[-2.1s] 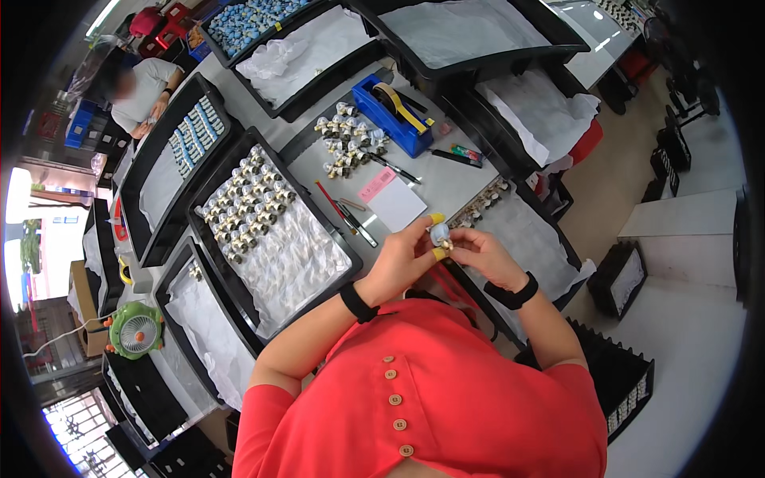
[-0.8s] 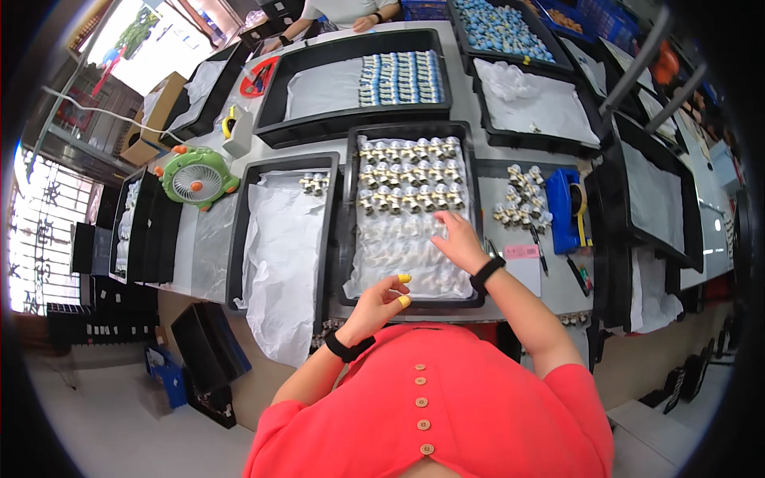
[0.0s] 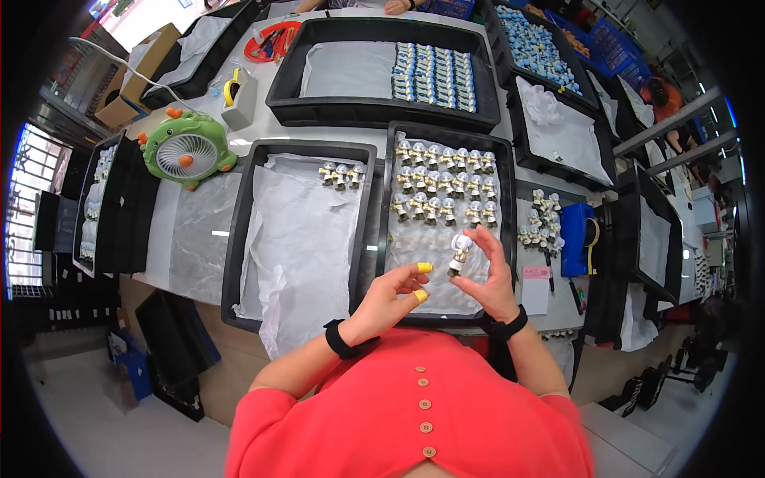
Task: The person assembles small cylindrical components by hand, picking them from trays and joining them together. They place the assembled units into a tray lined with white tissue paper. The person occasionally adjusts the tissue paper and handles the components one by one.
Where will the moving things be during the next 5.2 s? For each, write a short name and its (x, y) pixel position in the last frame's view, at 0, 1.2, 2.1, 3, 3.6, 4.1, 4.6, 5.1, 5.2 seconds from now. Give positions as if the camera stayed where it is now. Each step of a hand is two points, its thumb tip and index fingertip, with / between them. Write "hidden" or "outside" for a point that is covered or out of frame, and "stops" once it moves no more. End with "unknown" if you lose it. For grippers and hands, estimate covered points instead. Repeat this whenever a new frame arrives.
white-haired figurine: (459, 255) (441, 284) (431, 292) (493, 292) (493, 294) (504, 287) (515, 309) (539, 352) (528, 355)
left hand: (421, 294)/(426, 268) (433, 286)/(435, 261) (414, 255)/(458, 270) (474, 267)/(499, 264) (474, 275)/(494, 274) (494, 291)/(500, 276) (506, 318)/(521, 291) (502, 325)/(518, 301) (497, 325)/(511, 303)
right hand: (455, 279)/(477, 227) (439, 316)/(467, 252) (423, 325)/(466, 256) (491, 322)/(515, 291) (497, 315)/(521, 295) (524, 296)/(523, 282) (515, 323)/(523, 303) (535, 357)/(544, 355) (525, 360)/(534, 358)

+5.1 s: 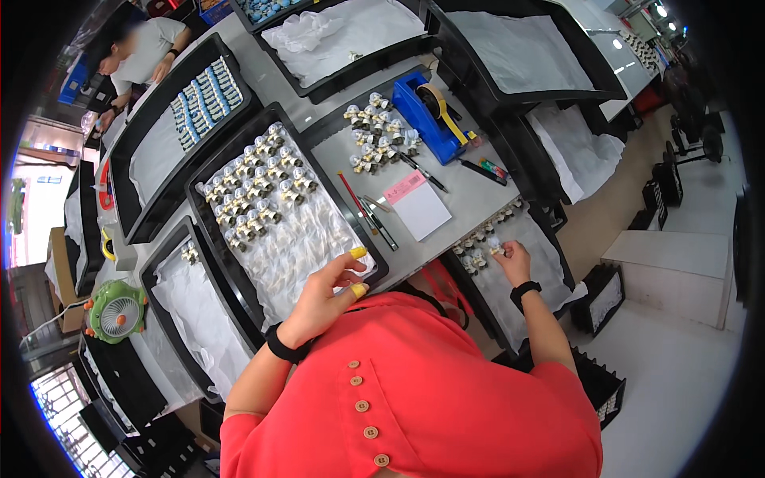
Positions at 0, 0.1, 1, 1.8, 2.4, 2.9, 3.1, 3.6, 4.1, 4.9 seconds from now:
white-haired figurine: (290, 192) (290, 192) (290, 192) (296, 204) (274, 272) (276, 294) (278, 294) (285, 296) (285, 292) (286, 287)
left hand: (359, 289)/(362, 252) (356, 293)/(360, 258) (333, 297)/(327, 268) (286, 281)/(271, 254) (282, 297)/(257, 260) (289, 306)/(263, 279) (287, 307)/(268, 281) (252, 299)/(273, 272) (260, 297)/(269, 273) (267, 295)/(270, 275)
right hand: (495, 255)/(504, 247) (493, 260)/(502, 252) (419, 219)/(424, 208) (295, 212)/(298, 194) (283, 288)/(269, 256) (294, 304)/(270, 276) (299, 313)/(272, 277) (307, 326)/(272, 276) (304, 322)/(271, 273) (302, 315)/(272, 267)

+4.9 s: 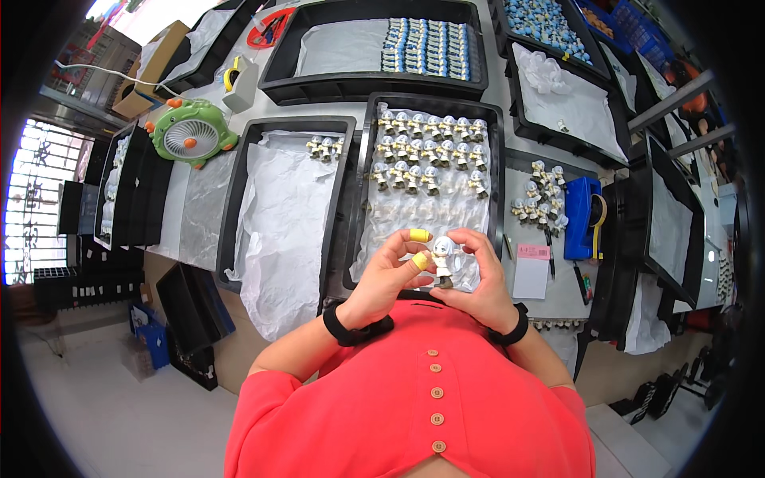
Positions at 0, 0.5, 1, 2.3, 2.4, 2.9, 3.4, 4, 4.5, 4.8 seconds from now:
white-haired figurine: (442, 261) (441, 266) (440, 265) (311, 149) (294, 144) (305, 144) stops
white-haired figurine: (477, 183) (477, 183) (477, 183) (477, 183) (477, 183) (477, 183) (479, 184) (440, 202) (433, 235) (435, 242)
left hand: (423, 254)/(428, 238) (431, 268)/(452, 251) (422, 247)/(449, 241) (325, 159)/(322, 147) (306, 148)/(301, 141) (309, 149)/(302, 142) (306, 150)/(298, 140) (417, 223)/(417, 191) (428, 256)/(430, 218) (424, 266)/(424, 221)
right hand: (437, 292)/(453, 238) (426, 294)/(450, 237) (427, 304)/(446, 237) (441, 260)/(447, 241) (445, 259)/(451, 243) (450, 251)/(453, 240) (480, 199)/(488, 185) (435, 219)/(448, 191) (429, 253)/(442, 219) (436, 260)/(446, 225)

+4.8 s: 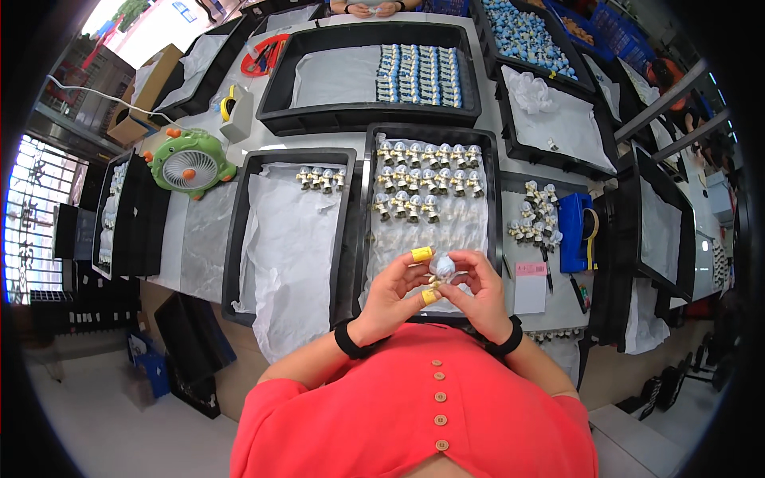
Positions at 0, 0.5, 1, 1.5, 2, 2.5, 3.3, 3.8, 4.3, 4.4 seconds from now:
white-haired figurine: (443, 271) (443, 270) (445, 280) (428, 275) (428, 273) (425, 269) (428, 270) (430, 272) (442, 260) (441, 259)
left hand: (433, 294)/(430, 251) (434, 296)/(439, 260) (430, 284)/(435, 261) (410, 258)/(433, 254) (423, 276)/(439, 248) (409, 257)/(432, 242) (415, 262)/(430, 244) (412, 265)/(430, 244) (426, 276)/(429, 241) (429, 278)/(429, 241)
right hand: (443, 287)/(451, 254) (448, 279)/(441, 249) (443, 288)/(457, 275) (431, 299)/(439, 281) (433, 299)/(445, 280) (434, 300)/(451, 266) (447, 293)/(459, 278) (450, 295)/(458, 277) (462, 278)/(456, 260) (463, 276)/(453, 263)

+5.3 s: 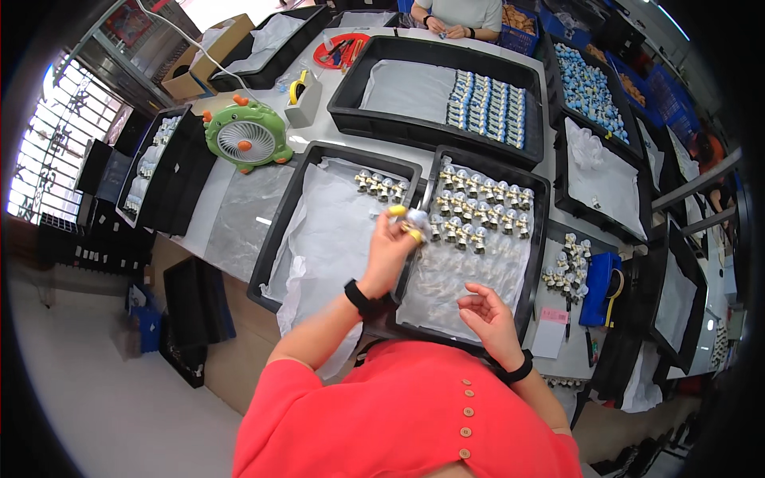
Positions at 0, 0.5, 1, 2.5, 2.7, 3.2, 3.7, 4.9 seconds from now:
white-haired figurine: (415, 223) (322, 170) (322, 168) (320, 174) stops
white-haired figurine: (479, 239) (479, 239) (479, 239) (484, 255) (476, 271) (469, 294) (458, 303) (460, 300)
left hand: (414, 233)/(403, 210) (322, 176)/(318, 168) (325, 178)/(324, 168) (370, 284)/(368, 264) (402, 284)/(401, 261) (463, 306)/(461, 278) (459, 310)/(457, 286) (460, 307)/(457, 285)
right hand: (463, 313)/(466, 287) (469, 323)/(473, 306) (463, 326)/(466, 310) (481, 257)/(488, 242) (470, 278)/(478, 260) (463, 304)/(474, 281) (456, 313)/(464, 288) (456, 315)/(467, 286)

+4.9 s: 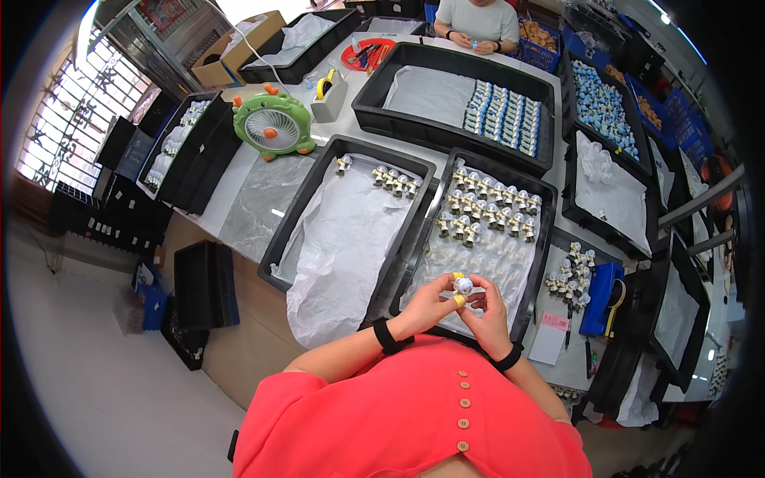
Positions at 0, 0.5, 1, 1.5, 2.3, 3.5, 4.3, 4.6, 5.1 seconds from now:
white-haired figurine: (464, 288) (464, 283) (473, 284) (474, 288) (479, 284) (480, 275) (481, 274) (487, 271) (470, 277)
left hand: (464, 298)/(463, 278) (464, 295)/(462, 276) (465, 306)/(466, 268) (464, 308)/(467, 271) (466, 306)/(469, 270) (467, 288)/(472, 258) (471, 294)/(471, 258) (470, 282)/(471, 251) (443, 249)/(477, 272)
right hand: (459, 306)/(472, 279) (460, 307)/(474, 279) (468, 309)/(481, 279) (470, 313)/(481, 281) (475, 308)/(480, 279) (474, 294)/(481, 265) (475, 295)/(481, 265) (477, 297)/(492, 267) (483, 306)/(492, 290)

